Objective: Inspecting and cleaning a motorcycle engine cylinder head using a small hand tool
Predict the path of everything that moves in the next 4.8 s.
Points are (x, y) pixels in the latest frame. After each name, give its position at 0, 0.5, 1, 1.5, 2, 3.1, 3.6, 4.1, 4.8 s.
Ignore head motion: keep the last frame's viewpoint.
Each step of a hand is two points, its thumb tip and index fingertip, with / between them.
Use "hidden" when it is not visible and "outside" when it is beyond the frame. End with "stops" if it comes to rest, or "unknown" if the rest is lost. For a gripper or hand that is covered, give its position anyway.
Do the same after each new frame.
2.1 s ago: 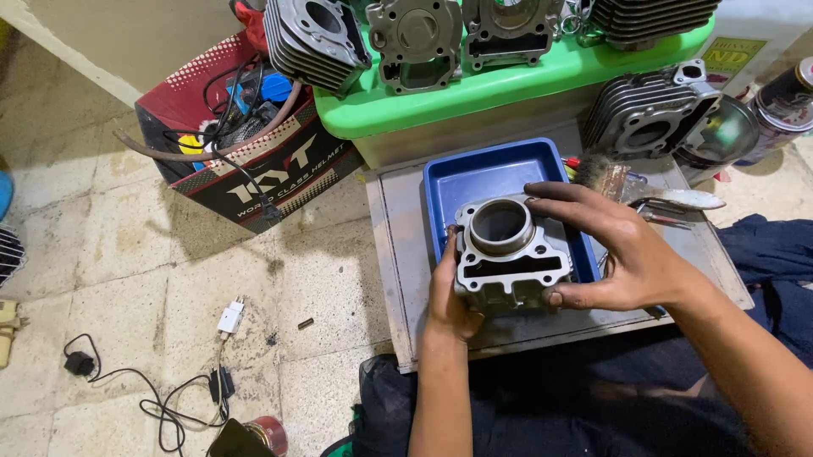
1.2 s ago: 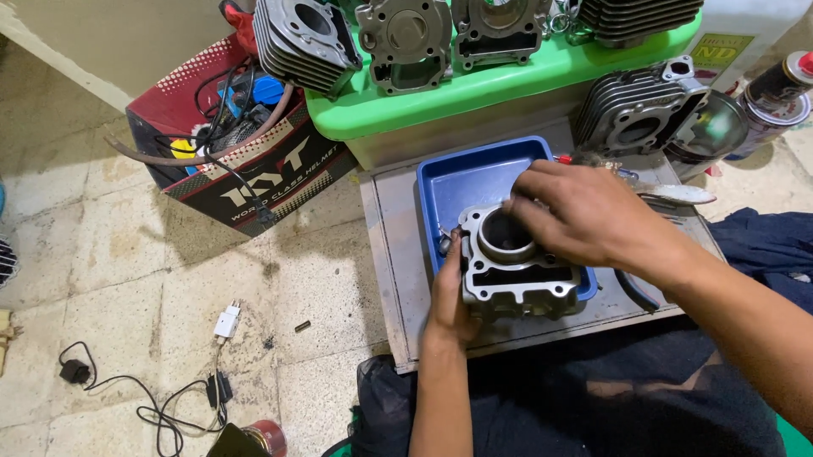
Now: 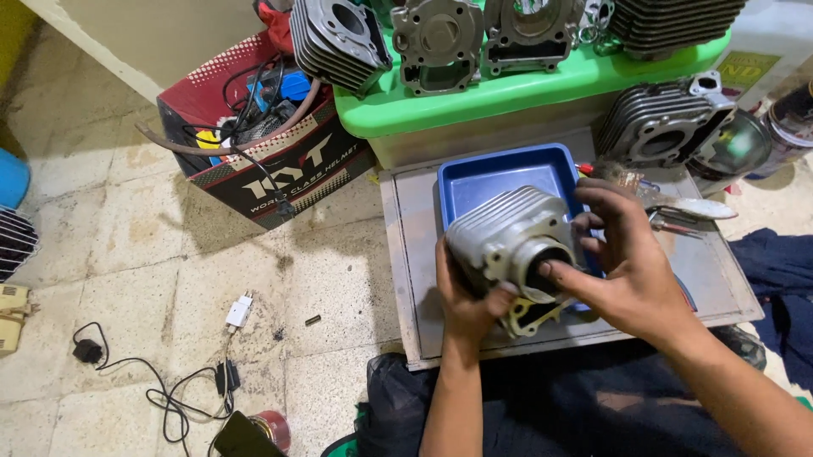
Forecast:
silver finned engine cylinder block: (511, 256) (566, 273) (572, 280) (587, 271) (571, 273) (586, 274) (581, 273) (567, 255) (535, 226)
left hand: (510, 290)/(475, 228) (609, 365)/(565, 267) (574, 345)/(524, 236) (589, 330)/(541, 235) (564, 314)/(535, 225) (580, 310)/(547, 223) (589, 342)/(537, 223) (568, 317)/(491, 201) (506, 237)/(492, 215)
right hand: (550, 273)/(574, 196) (560, 262)/(562, 226) (552, 258)/(554, 224) (573, 273)/(573, 246) (584, 279)/(583, 252) (581, 290)/(579, 264) (581, 285)/(578, 258) (543, 250)/(540, 218) (550, 244)/(549, 208)

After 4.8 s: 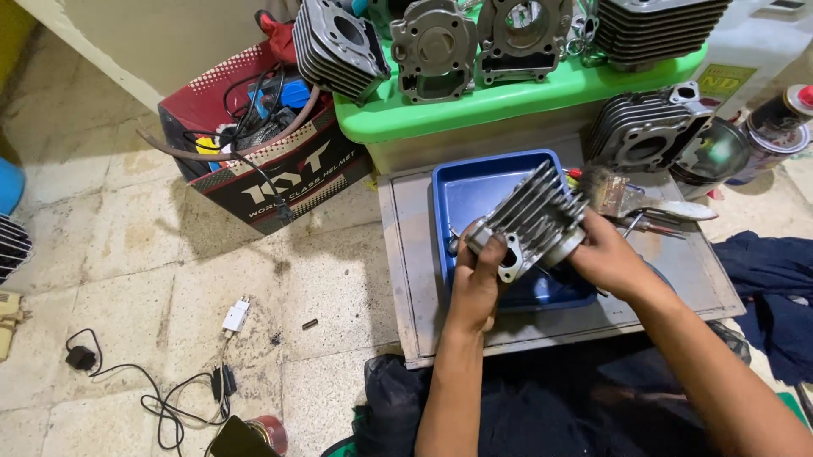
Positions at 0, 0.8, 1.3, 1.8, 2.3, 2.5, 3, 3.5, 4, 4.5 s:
silver finned engine cylinder block: (528, 226) (526, 217) (529, 219) (524, 210) stops
small black gasket: hidden (549, 276) (549, 276) (549, 276) hidden hidden hidden (556, 274) (537, 241) (535, 227)
left hand: (501, 235)/(488, 217) (490, 220)/(488, 227) (494, 249)/(470, 236) (468, 264)/(468, 229) (470, 269)/(464, 231) (489, 271)/(477, 223) (515, 272)/(485, 212) (511, 268)/(486, 216) (517, 256)/(513, 234) (530, 250)/(540, 261)
right hand: (543, 243)/(541, 209) (532, 271)/(551, 170) (546, 270)/(551, 166) (560, 254)/(573, 195) (550, 290)/(552, 268) (545, 292)/(545, 265) (541, 292)/(542, 261) (562, 284)/(564, 277) (558, 238)/(546, 245) (573, 208)/(560, 214)

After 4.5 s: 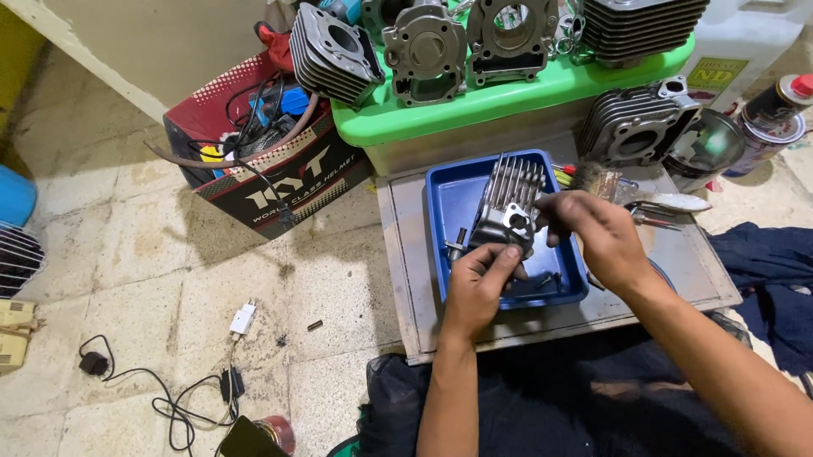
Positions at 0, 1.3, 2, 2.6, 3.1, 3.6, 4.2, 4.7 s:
small metal cam chain tensioner: (456, 246) (468, 249) (456, 250) (455, 249) (454, 248) (446, 245) (452, 244) (478, 246)
small screwdriver with red shaft: (649, 222) (649, 222) (649, 222) (649, 222) (649, 222) (643, 224) (636, 227) (589, 269)
left hand: (514, 247)/(524, 257) (483, 241)/(476, 227) (463, 274)/(450, 240) (464, 258)/(462, 251) (457, 249)/(448, 238) (436, 242)/(428, 237) (447, 242)/(434, 241) (477, 252)/(461, 249)
right hand: (554, 205)/(543, 212) (535, 241)/(512, 204) (562, 288)/(554, 263) (530, 303)/(528, 290) (623, 261)/(625, 237) (639, 233)/(644, 212) (635, 241)/(658, 221) (575, 277)/(582, 242)

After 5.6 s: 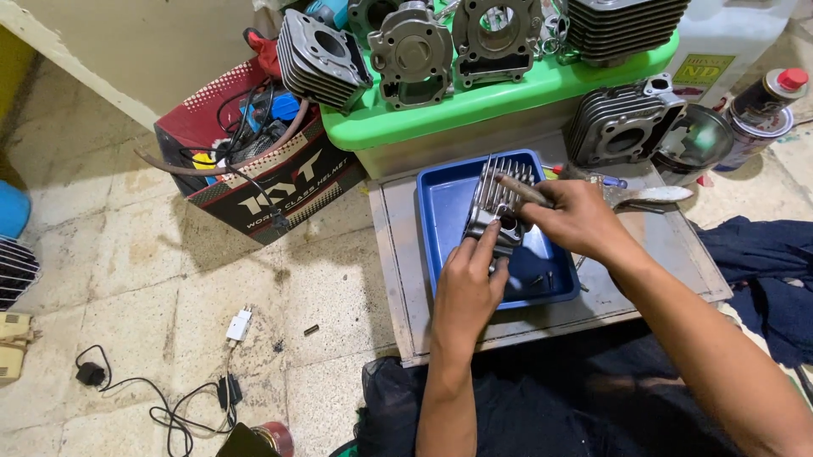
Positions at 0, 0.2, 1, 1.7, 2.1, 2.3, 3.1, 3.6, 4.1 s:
small metal cam chain tensioner: hidden hidden (501, 265) (500, 243) (484, 238) (486, 238) (503, 238) stops
small screwdriver with red shaft: (528, 193) (558, 189) (547, 278) (544, 227) (611, 223) (597, 246) (603, 272) (575, 266) (569, 271)
left hand: (502, 263)/(498, 221) (505, 262)/(498, 221) (511, 261)/(476, 212) (516, 259)/(499, 228) (471, 235)/(489, 226) (476, 238)/(492, 226) (496, 244)/(507, 243) (500, 245)/(498, 223) (512, 248)/(501, 223)
right hand: (521, 211)/(526, 208) (552, 215)/(553, 218) (531, 295)/(526, 254) (531, 244)/(519, 238) (608, 229)/(601, 213) (585, 249)/(582, 233) (593, 281)/(573, 255) (567, 288)/(582, 249) (576, 282)/(567, 262)

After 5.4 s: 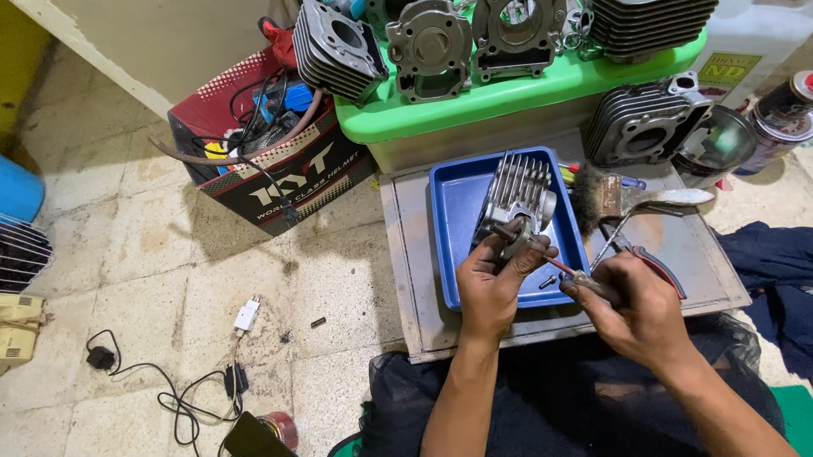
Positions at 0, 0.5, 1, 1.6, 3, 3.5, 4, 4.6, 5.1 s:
right hand: (569, 295)/(601, 277) (566, 300)/(596, 274) (579, 286)/(578, 278) (580, 287)/(576, 279) (564, 305)/(586, 272) (576, 288)/(572, 283) (565, 298)/(589, 292) (568, 299)/(590, 295) (559, 300)/(585, 279)

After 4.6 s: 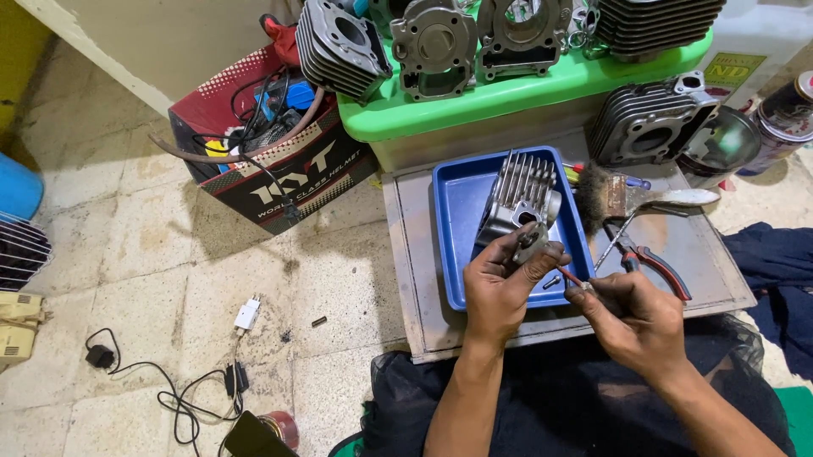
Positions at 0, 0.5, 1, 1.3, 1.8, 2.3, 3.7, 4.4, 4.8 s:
small metal cam chain tensioner: (533, 241) (524, 237) (525, 239) (528, 241) (526, 242) (510, 234) (522, 237) stops
small screwdriver with red shaft: (588, 288) (588, 288) (636, 254) (634, 261) (630, 261) (579, 304) (581, 297) stops
left hand: (554, 258)/(543, 228) (544, 253)/(525, 223) (544, 250)/(511, 221) (545, 251)/(514, 224) (549, 257)/(508, 215) (520, 244)/(518, 220) (543, 248)/(509, 204) (545, 250)/(508, 218) (546, 252)/(510, 221)
right hand: (574, 299)/(596, 295) (565, 299)/(591, 278) (642, 268)/(658, 247) (634, 274)/(650, 256) (629, 272)/(641, 250) (579, 321)/(581, 292) (565, 317)/(588, 281) (565, 308)/(600, 292) (563, 317)/(590, 280)

